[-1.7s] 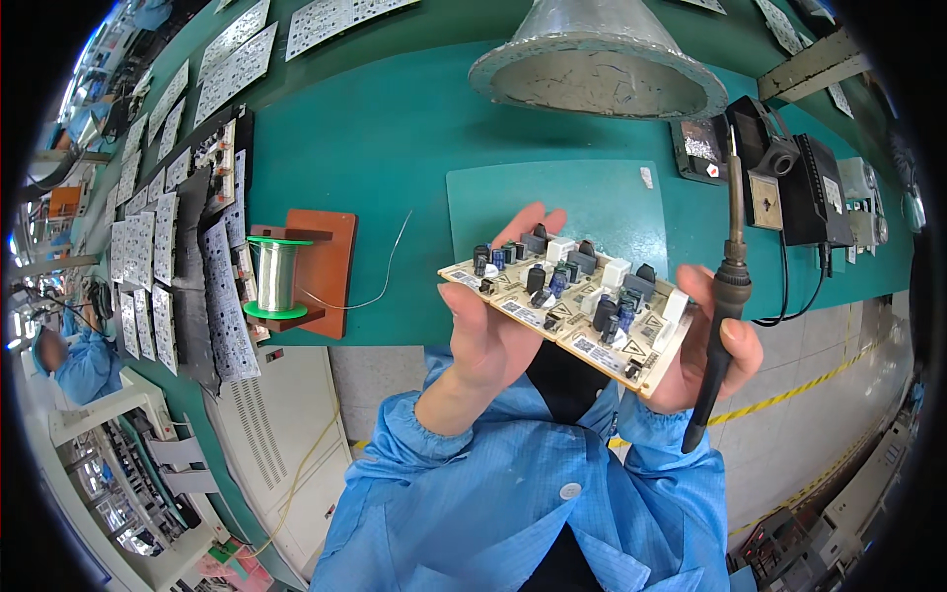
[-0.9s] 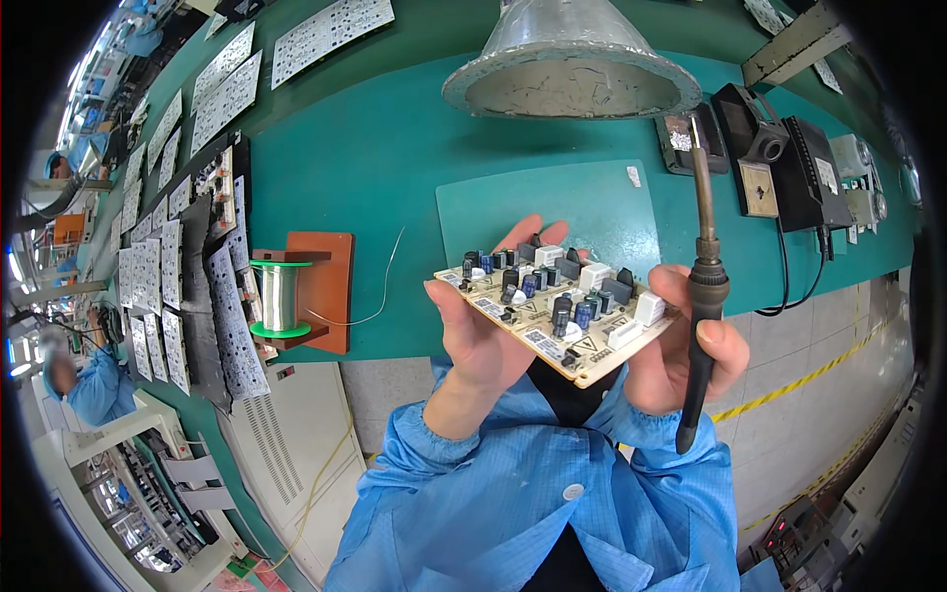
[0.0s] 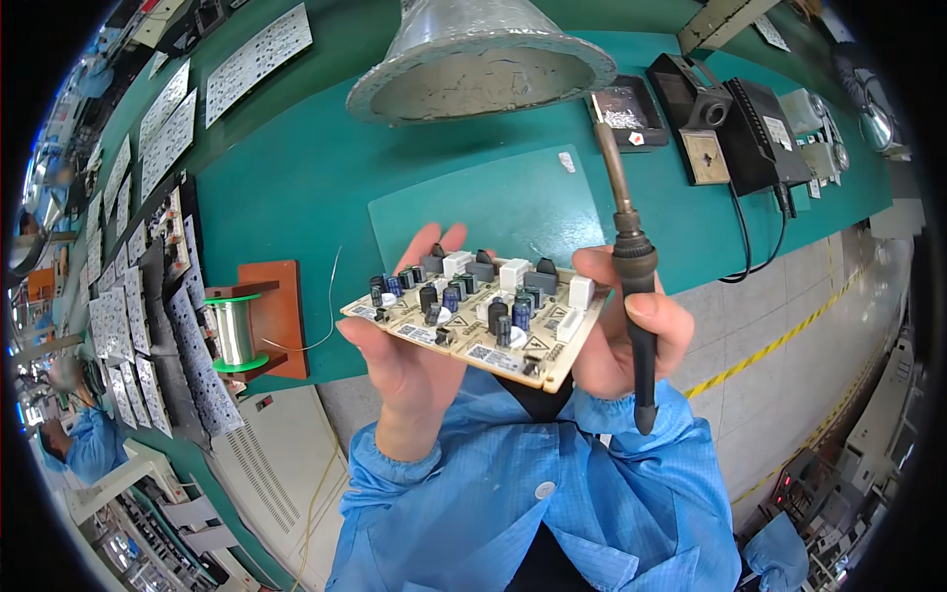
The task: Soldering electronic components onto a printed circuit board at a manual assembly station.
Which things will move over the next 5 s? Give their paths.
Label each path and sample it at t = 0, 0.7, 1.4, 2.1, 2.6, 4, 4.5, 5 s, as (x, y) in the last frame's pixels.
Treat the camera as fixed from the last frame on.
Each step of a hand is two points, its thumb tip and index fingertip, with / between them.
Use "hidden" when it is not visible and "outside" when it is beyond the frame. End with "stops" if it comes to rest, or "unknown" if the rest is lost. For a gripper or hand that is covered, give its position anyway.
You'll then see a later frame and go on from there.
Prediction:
white printed circuit board: (473, 311) (476, 321) (480, 290) (483, 277) stops
soldering iron with black handle: (635, 263) (632, 266) (584, 235) (620, 246) (593, 262) (591, 263) (592, 265) (594, 270)
thin solder wire: (330, 318) (330, 318) (336, 275) (379, 326) (358, 294) (368, 288) stops
left hand: (320, 328)/(434, 229) (337, 356)/(418, 251) (341, 277)/(330, 270) (519, 341)/(515, 328) (473, 269)/(466, 269) (487, 257)/(491, 252) (494, 258)/(499, 251) (494, 259)/(498, 252)
right hand: (549, 312)/(627, 300) (550, 311)/(628, 298) (558, 265)/(568, 234) (591, 298)/(624, 253) (597, 284)/(604, 263) (596, 291)/(599, 267) (598, 292)/(602, 272) (597, 294)/(602, 277)

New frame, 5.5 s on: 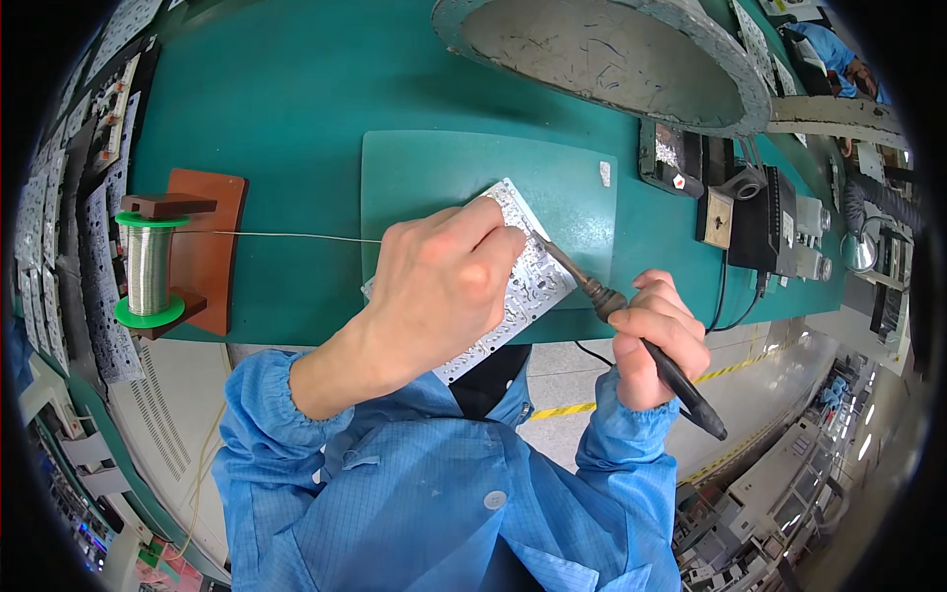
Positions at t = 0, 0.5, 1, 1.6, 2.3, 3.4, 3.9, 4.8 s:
white printed circuit board: (511, 284) (511, 284) (480, 281) (479, 286) (467, 281) stops
soldering iron with black handle: (613, 308) (604, 312) (589, 264) (601, 287) (622, 341) (605, 327) (605, 323) (614, 328)
thin solder wire: (355, 240) (352, 236) (353, 325) stops
left hand: (499, 250)/(509, 246) (502, 252)/(512, 246) (450, 238)/(433, 218) (510, 252)/(520, 230) (517, 247)/(522, 230) stops
right hand: (613, 336)/(616, 317) (610, 346)/(616, 321) (544, 303)/(590, 264) (525, 306)/(604, 297) (627, 378)/(636, 335) (605, 356)/(608, 329) (605, 357)/(609, 325) (618, 363)/(620, 330)

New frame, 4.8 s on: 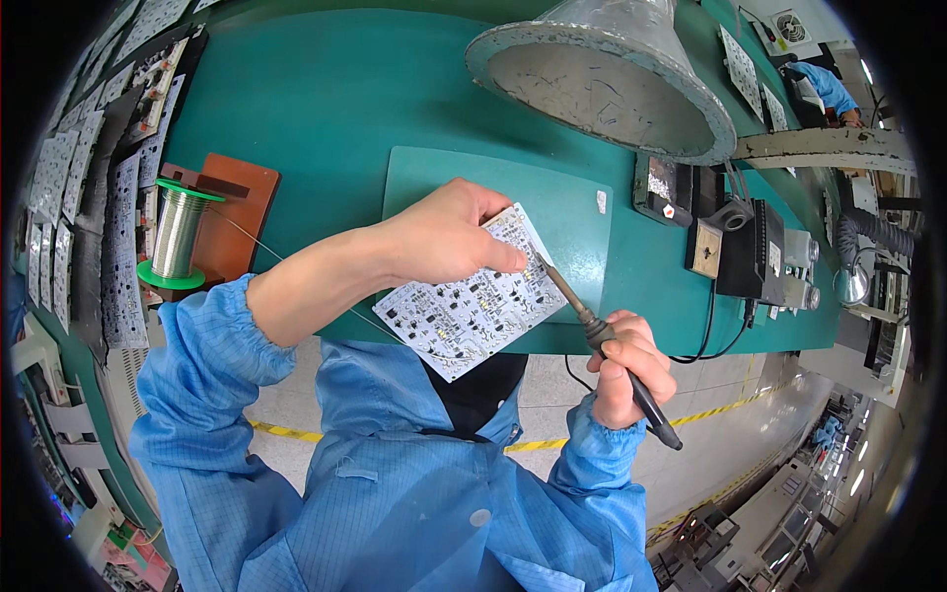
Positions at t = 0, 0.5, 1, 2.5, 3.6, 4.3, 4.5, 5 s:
white printed circuit board: (471, 293) (471, 292) (471, 293) (489, 305) (476, 248) (488, 237) stops
soldering iron with black handle: (602, 336) (598, 328) (605, 331) (685, 266) (743, 304) (733, 249) stops
black cleaning brush: hidden hidden hidden hidden hidden (783, 329) (783, 329) (762, 322)
left hand: (523, 266)/(528, 253) (521, 264)/(526, 251) (523, 266)/(529, 253) (529, 281)/(533, 258) (533, 241)/(539, 220) (501, 249)/(539, 198) (424, 259)/(459, 200) (395, 275)/(417, 224)
right hand: (606, 368)/(609, 340) (601, 358)/(604, 329) (610, 358)/(609, 331) (666, 286)/(679, 255) (759, 309)/(750, 300) (726, 314)/(714, 290) (780, 357)/(783, 349) (748, 340)/(753, 330)

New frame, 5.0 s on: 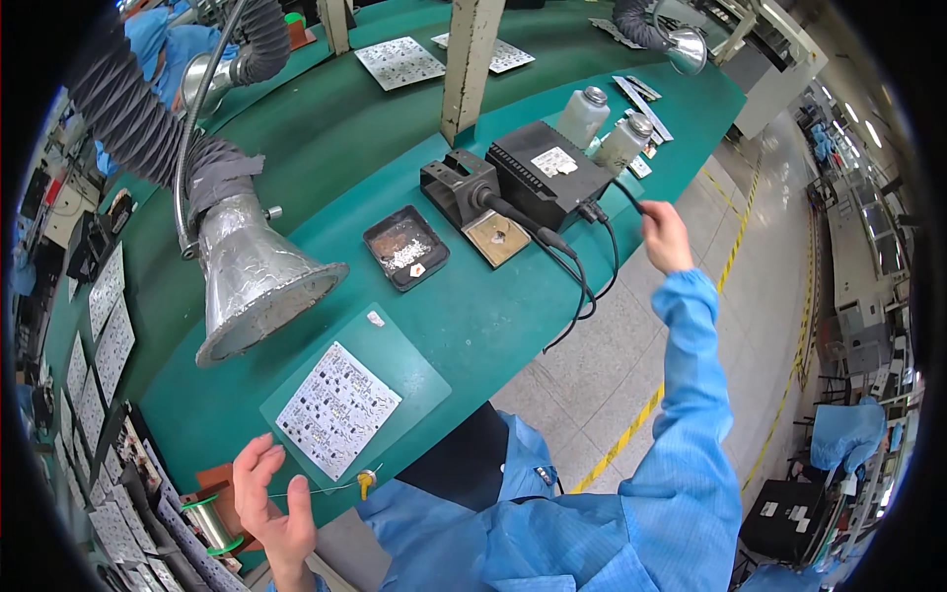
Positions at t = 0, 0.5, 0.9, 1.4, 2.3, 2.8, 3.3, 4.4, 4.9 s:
black cleaning brush: (629, 198) (568, 59) (582, 65) (690, 70) (176, 393) (180, 402) (183, 422) (181, 413) (185, 410)
plastic solvent bottle with metal cap: (583, 117) (605, 101) (627, 87) (659, 66) (209, 427) (214, 398) stops
left hand: (299, 480)/(280, 454) (308, 491)/(292, 470) (332, 488)/(309, 472) (338, 488)/(306, 469) (247, 400)/(208, 407) (241, 397)/(204, 398) (242, 400)/(206, 397) (242, 396)/(219, 394) (242, 397)/(209, 392)
right hand: (647, 215)/(643, 203) (572, 93)/(599, 83) (590, 100)/(606, 87) (667, 89)/(679, 57) (207, 423)/(182, 386) (208, 375)/(183, 375) (209, 389)/(183, 396) (209, 381)/(186, 382) (214, 380)/(189, 381)

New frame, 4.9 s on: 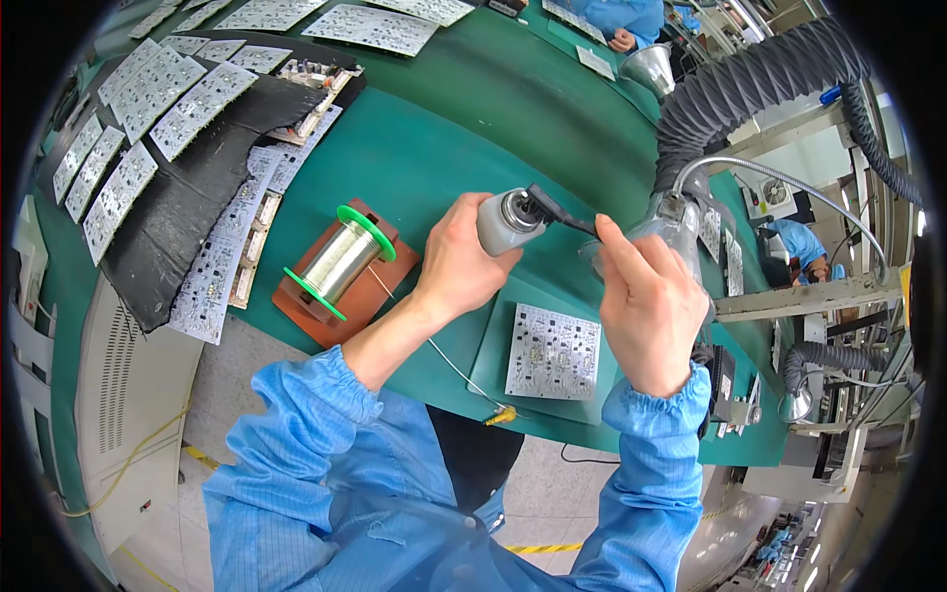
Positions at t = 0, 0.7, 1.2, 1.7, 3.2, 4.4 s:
black cleaning brush: (573, 222) (564, 223) (563, 224) (559, 218) (568, 206) (626, 358)
left hand: (507, 246)/(491, 202) (511, 241)/(494, 213) (511, 241)/(495, 212) (512, 238)/(493, 206) (312, 420)/(308, 408) (534, 420)/(564, 331)
right hand: (613, 256)/(603, 225) (610, 257)/(598, 226) (607, 262)/(597, 228) (606, 258)/(597, 227) (607, 255)/(594, 220) (638, 380)/(643, 360)

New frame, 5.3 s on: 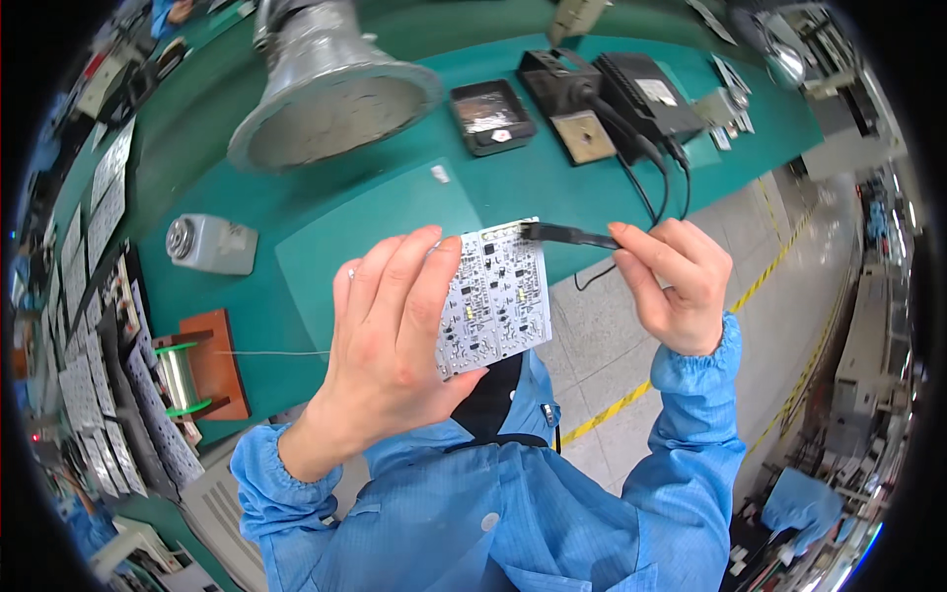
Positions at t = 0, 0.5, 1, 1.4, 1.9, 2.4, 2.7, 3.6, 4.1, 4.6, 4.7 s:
white printed circuit board: (504, 284) (575, 304) (596, 311) (601, 310) (605, 313) (602, 318) (606, 316) (601, 320) (606, 323) (604, 327) (603, 332)
black cleaning brush: (580, 237) (623, 269) (670, 277) (676, 286) (640, 294) (661, 302) (658, 313) (639, 304) (664, 309) (667, 309) (647, 315)
right hand: (627, 259)/(619, 231) (658, 290)/(664, 269) (678, 302)/(686, 285) (684, 308)/(692, 291) (669, 317)/(679, 301) (675, 324)/(684, 309) (671, 337)/(679, 321) (661, 325)/(671, 307) (679, 326)/(689, 312) (678, 331)/(685, 316) (669, 337)/(676, 322)

